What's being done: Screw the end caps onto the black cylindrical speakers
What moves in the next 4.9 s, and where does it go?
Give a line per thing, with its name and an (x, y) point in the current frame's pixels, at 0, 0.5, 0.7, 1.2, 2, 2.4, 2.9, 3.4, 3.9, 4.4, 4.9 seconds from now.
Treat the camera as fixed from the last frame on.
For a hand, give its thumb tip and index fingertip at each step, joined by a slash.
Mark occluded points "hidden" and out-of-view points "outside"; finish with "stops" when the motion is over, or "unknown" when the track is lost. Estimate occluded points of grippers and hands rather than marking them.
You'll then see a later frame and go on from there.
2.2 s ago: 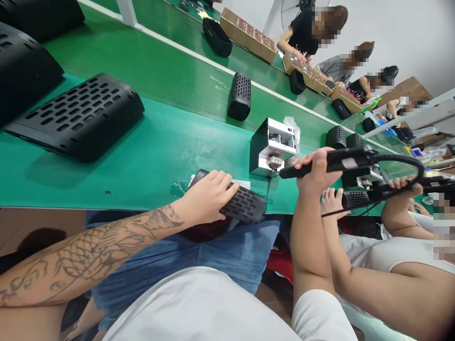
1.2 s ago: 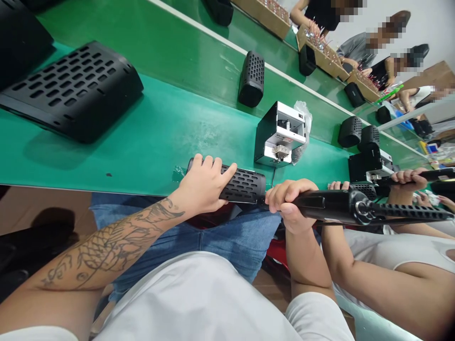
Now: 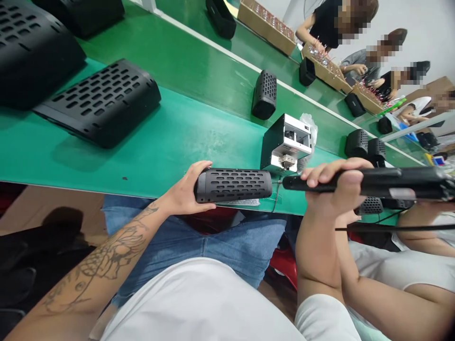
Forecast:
black electric screwdriver: (370, 182) (298, 188) (296, 189) (341, 165) (359, 172) (270, 195) (239, 191) (238, 195) (340, 146) (339, 156) (314, 163)
black cylindrical speaker: (233, 186) (230, 186) (231, 186) (233, 186) (233, 186) (225, 186) (215, 186) (212, 186) (218, 74) (240, 79) (240, 79)
black cylindrical speaker: (85, 13) (85, 13) (85, 13) (85, 13) (85, 13) (85, 13) (85, 13) (85, 13) (85, 13) (85, 13) (139, 61)
left hand: (214, 205)/(211, 163) (214, 204)/(212, 166) (215, 205)/(212, 166) (213, 204)/(211, 167) (214, 207)/(211, 165) (216, 206)/(213, 168) (218, 205)/(216, 171) (216, 205)/(213, 170) (220, 90)/(193, 75) (226, 73)/(215, 62) unknown
right hand: (349, 169)/(338, 171) (259, 192)/(270, 189) (250, 200)/(262, 192) (314, 154)/(309, 161) (346, 156)/(335, 159) (219, 223)/(226, 191) (172, 235)/(207, 199) (187, 234)/(209, 198) (328, 131)/(327, 141) (322, 149)/(322, 155) (317, 158)/(311, 165)

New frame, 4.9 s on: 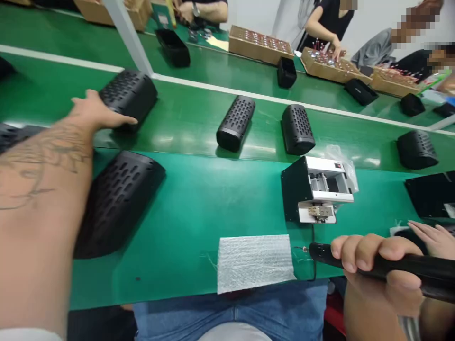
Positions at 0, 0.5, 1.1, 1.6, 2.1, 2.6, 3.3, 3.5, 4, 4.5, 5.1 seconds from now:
black electric screwdriver: (391, 267) hidden hidden outside outside outside hidden hidden outside outside (412, 242)
black cylindrical speaker: (145, 130) (178, 157) (248, 233) (251, 235) (252, 235) (251, 235) (258, 235) stops

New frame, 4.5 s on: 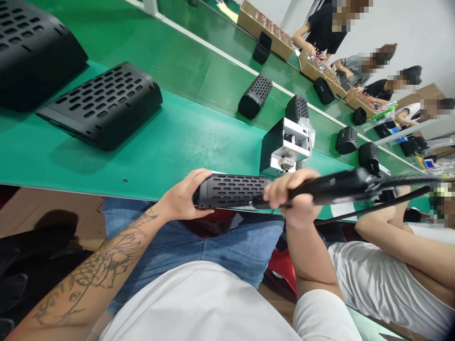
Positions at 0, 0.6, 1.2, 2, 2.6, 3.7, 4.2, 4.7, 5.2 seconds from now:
black electric screwdriver: (316, 190) (330, 157) (259, 193) (248, 194) (350, 151) (389, 214) (388, 263) (377, 247) (332, 200)
black cylindrical speaker: (232, 191) (234, 190) (220, 190) (212, 191) (230, 188) (238, 190) (238, 191) (237, 192) (232, 191)
left hand: (211, 207)/(214, 172) (212, 206)/(213, 171) (215, 208)/(215, 172) (216, 208)/(215, 171) (219, 241)/(224, 223) (248, 202)/(255, 186) (248, 209)/(250, 213) (232, 212)/(245, 186) (209, 206)/(214, 172)
right hand: (298, 195)/(292, 185) (328, 143)/(320, 151) (209, 212)/(218, 194) (195, 230)/(219, 197) (346, 132)/(334, 141) (402, 218)/(359, 202) (442, 325)/(377, 260) (368, 257)/(349, 232) (309, 196)/(308, 194)

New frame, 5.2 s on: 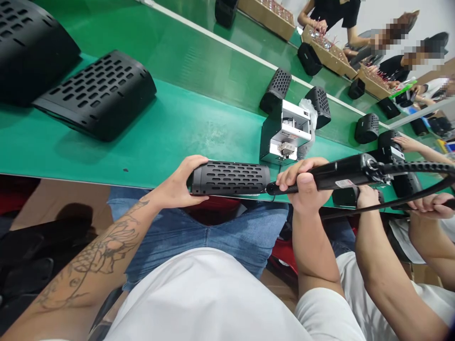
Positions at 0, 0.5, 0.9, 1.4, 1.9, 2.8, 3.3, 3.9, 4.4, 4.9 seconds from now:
black electric screwdriver: (326, 176) (319, 174) (332, 172) (330, 132) (305, 178) (282, 172) (330, 133) (331, 135) (318, 185) (225, 171)
right hand: (300, 173)/(302, 173) (284, 182)/(292, 179) (317, 169)/(309, 167) (324, 114)/(318, 127) (290, 195)/(276, 178) (241, 189)/(253, 179) (327, 114)/(316, 130) (331, 115)/(319, 130) (318, 190)/(285, 177) (182, 189)/(201, 178)

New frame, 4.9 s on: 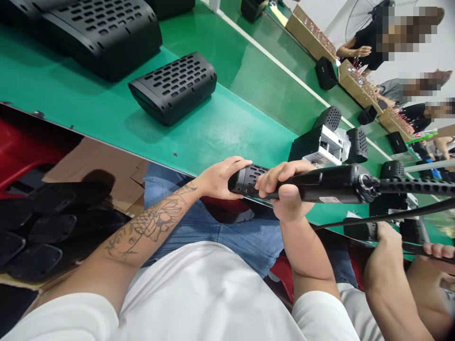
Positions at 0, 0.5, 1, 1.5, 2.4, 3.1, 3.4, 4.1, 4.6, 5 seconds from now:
black electric screwdriver: (320, 185) (304, 183) (354, 218) (359, 230) (363, 251) (364, 263) (329, 244) (290, 222) (283, 217) (283, 208)
black cylindrical speaker: (255, 182) (252, 181) (267, 182) (267, 182) (267, 182) (267, 182) (267, 182) (263, 193) (263, 133) (280, 83)
left hand: (242, 195)/(252, 163) (242, 196)/(252, 163) (250, 206)/(255, 186) (259, 216)/(263, 211) (253, 211)/(260, 209) (253, 215)/(258, 217) (248, 216)/(257, 218) (231, 215)/(244, 181) (250, 159)/(234, 126) (278, 106)/(269, 80)
right hand: (281, 190)/(280, 183) (265, 188)/(271, 186) (384, 229)/(349, 207) (380, 263)/(358, 227) (379, 274)/(349, 239) outside/(369, 275) unknown

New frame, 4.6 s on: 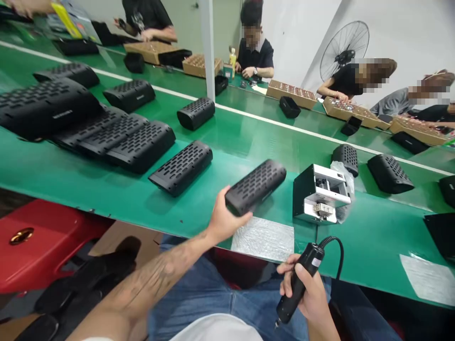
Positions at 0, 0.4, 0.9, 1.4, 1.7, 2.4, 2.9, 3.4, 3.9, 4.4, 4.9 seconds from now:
black electric screwdriver: (299, 282) (297, 267) (297, 262) (298, 258) (332, 287) (410, 295) (372, 278) (373, 282) (375, 208) (423, 321) (331, 271)
black cylindrical speaker: (256, 187) (266, 138) (274, 142) stops
black cylindrical speaker: (196, 113) (196, 113) (196, 113) (221, 143) (240, 166) (255, 229) (258, 231) (260, 231) (262, 232) stops
left hand: (250, 212)/(231, 185) (270, 154)/(257, 137) (217, 103)/(200, 97) unknown
right hand: (296, 265)/(290, 263) (303, 255)/(290, 253) unknown

